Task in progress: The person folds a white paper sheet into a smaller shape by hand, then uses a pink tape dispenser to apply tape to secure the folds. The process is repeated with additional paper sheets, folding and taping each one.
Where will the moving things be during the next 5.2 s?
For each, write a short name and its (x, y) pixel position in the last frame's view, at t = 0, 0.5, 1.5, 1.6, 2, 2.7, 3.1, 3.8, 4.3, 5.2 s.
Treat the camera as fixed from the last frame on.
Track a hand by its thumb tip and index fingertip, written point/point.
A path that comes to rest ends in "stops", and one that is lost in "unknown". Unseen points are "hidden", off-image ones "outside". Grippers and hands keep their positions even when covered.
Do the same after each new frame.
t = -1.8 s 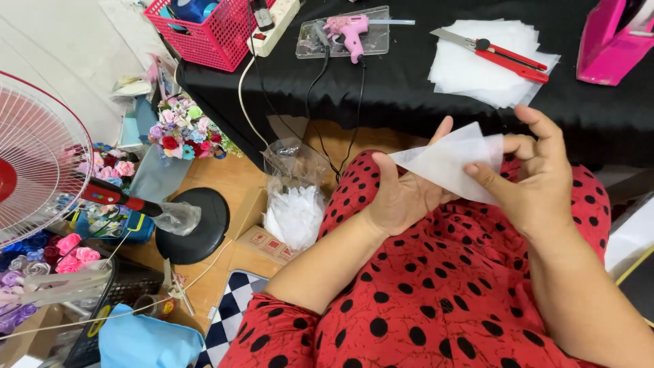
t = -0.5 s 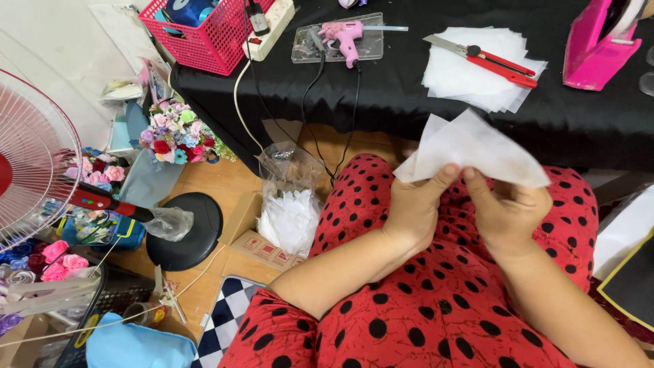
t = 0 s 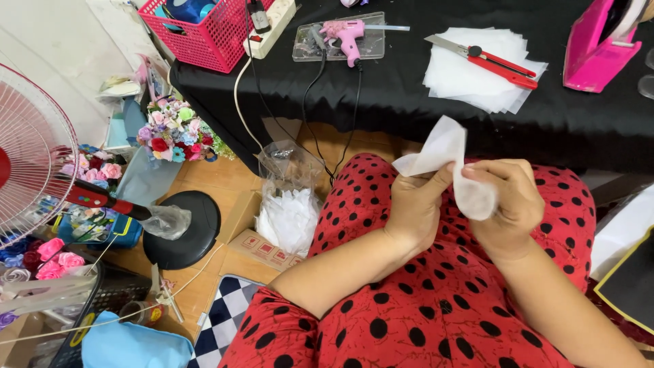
white paper sheet: (452, 164) (474, 159) (488, 180) (493, 182) (493, 184) (487, 168) (476, 162) (469, 163) (472, 172) (471, 180)
left hand: (451, 167)/(446, 154) (469, 175)/(459, 152) (482, 191)/(483, 177) (482, 193)/(483, 175) (480, 191)/(481, 182) (475, 181)/(477, 163) (474, 183)/(474, 165) (474, 183)/(465, 166) (472, 182)/(470, 166) (487, 190)/(484, 182)
right hand: (458, 176)/(467, 172) (477, 172)/(480, 163) (496, 184)/(500, 188) (496, 183)/(501, 191) (492, 183)/(505, 210) (481, 185)/(494, 171) (482, 174)/(493, 170) (489, 171)/(493, 178) (487, 169)/(495, 173) (504, 184)/(504, 187)

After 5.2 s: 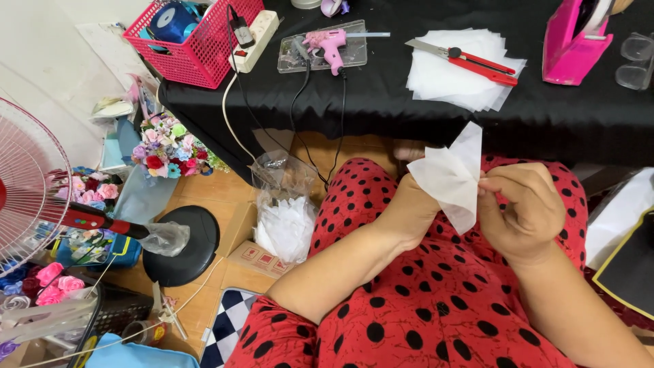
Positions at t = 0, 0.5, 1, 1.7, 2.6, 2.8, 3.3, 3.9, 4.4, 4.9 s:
white paper sheet: (454, 178) (443, 185) (413, 154) (401, 163) (407, 165) (405, 165) (399, 161) (402, 161) (406, 162) (408, 162)
pink tape dispenser: (576, 39) (576, 39) (576, 39) (571, 28) (598, 27) (595, 27) (598, 24) (593, 26) (576, 38) (577, 37)
left hand: (470, 186)/(467, 179) (468, 193)/(457, 186) (452, 169)/(444, 156) (435, 168)/(429, 156) (439, 172)/(436, 159) (435, 170)/(432, 158) (428, 167)/(426, 155) (430, 165)/(430, 153) (432, 164)/(433, 152) (434, 165)/(436, 153)
right hand: (484, 180)/(485, 183) (469, 187)/(470, 185) (589, 38)/(590, 34) (606, 20)/(606, 32) (594, 46)/(600, 55) (587, 38)/(588, 45) (582, 37)/(585, 45) (611, 55)/(614, 48) (626, 62)/(626, 58) (627, 39)/(628, 54)

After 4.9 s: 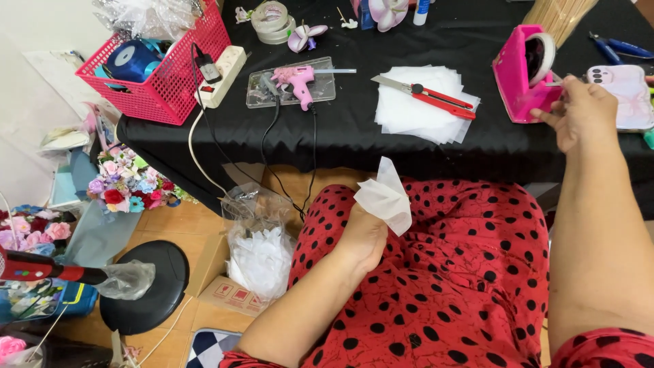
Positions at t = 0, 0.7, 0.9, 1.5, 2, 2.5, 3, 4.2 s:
white paper sheet: (385, 197) (384, 192) (385, 190) (410, 196) (414, 195) (420, 200) (401, 183) (407, 202)
pink tape dispenser: (525, 75) (531, 72) (542, 77) stops
small piece of clear tape: (555, 83) (513, 132) (498, 150) (437, 223) (444, 220) (450, 218) (447, 182) (440, 203)
left hand: (411, 200)/(411, 187) (408, 195)/(410, 182) (403, 197)/(405, 184) (428, 222)/(430, 211) (431, 215)/(434, 206) (440, 222)/(442, 215) (429, 200)/(424, 197) (429, 220)/(423, 207)
right hand: (567, 77)/(569, 89) (543, 113)/(548, 108) (518, 100)/(514, 114) (442, 231)/(448, 238) (452, 221)/(472, 227) (457, 225)/(462, 232) (466, 212)/(474, 209) (444, 207)/(438, 210)

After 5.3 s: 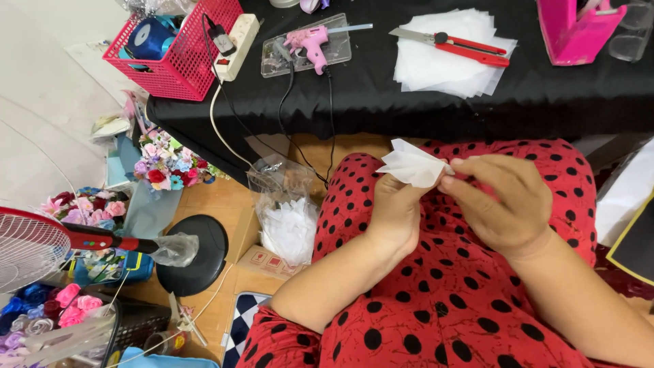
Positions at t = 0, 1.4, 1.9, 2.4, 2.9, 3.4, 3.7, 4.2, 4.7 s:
white paper sheet: (414, 165) (431, 191) (439, 167) (432, 164) (434, 173) (436, 160) (436, 163) (428, 163) (441, 179)
left hand: (440, 175)/(439, 166) (445, 183)/(445, 180) (462, 190)/(454, 163) (448, 180)/(443, 161) (447, 184)/(445, 174) (458, 184)/(454, 162) (457, 186)/(454, 169) (449, 181)/(438, 160) (446, 191)/(444, 181)
right hand: (455, 181)/(445, 179) (458, 176)/(446, 149) (469, 172)/(495, 155) (467, 173)/(482, 137) (463, 177)/(461, 144) (473, 174)/(519, 164) (469, 176)/(514, 164) (470, 173)/(481, 170) (458, 178)/(464, 170)

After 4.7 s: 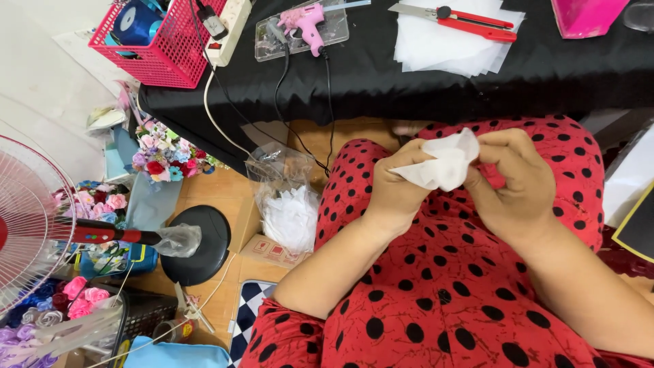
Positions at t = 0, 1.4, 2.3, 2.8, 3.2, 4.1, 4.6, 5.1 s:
white paper sheet: (442, 163) (426, 153) (276, 157) hidden hidden hidden hidden hidden
white paper sheet: hidden hidden hidden hidden hidden (427, 33) (432, 10) (453, 3)
left hand: (448, 175)/(446, 164) (413, 164)/(406, 157) (244, 179)/(231, 174) (233, 182)/(229, 180) (282, 166)/(282, 164) (354, 161)/(354, 160) (366, 164)/(366, 159) (385, 159)/(388, 150)
right hand: (461, 161)/(467, 153) (433, 166)/(442, 150) (286, 161)/(285, 156) (307, 207)/(295, 192) (346, 131)/(338, 118) (423, 44)/(436, 44) (448, 1)/(445, 6) outside

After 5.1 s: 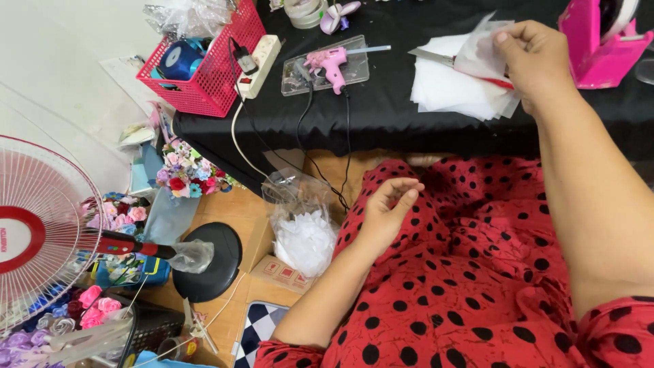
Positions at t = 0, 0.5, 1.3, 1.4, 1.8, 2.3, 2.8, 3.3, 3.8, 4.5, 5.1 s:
white paper sheet: (482, 49) (448, 152) (449, 213) (448, 216) (437, 231) (443, 235) (462, 209) (480, 198) (466, 165) (474, 165) (482, 174)
left hand: (413, 192)/(416, 183) (394, 171)/(437, 168) (435, 211)/(450, 173) (431, 202)/(452, 174) (423, 203)/(483, 212) (400, 189)/(473, 231) (376, 182)/(463, 190) (464, 207)/(468, 199) (448, 175)/(451, 175) (457, 180)/(454, 174) (463, 184)/(459, 180)
right hand: (499, 35)/(495, 38) (431, 184)/(429, 185) (460, 256)/(458, 256) (454, 252)/(444, 249) (461, 222)/(450, 214) (455, 229)/(458, 171) (476, 204)/(492, 156) (494, 187)/(508, 150) (458, 210)/(469, 183) (469, 187)/(481, 176) (468, 188)/(484, 174)

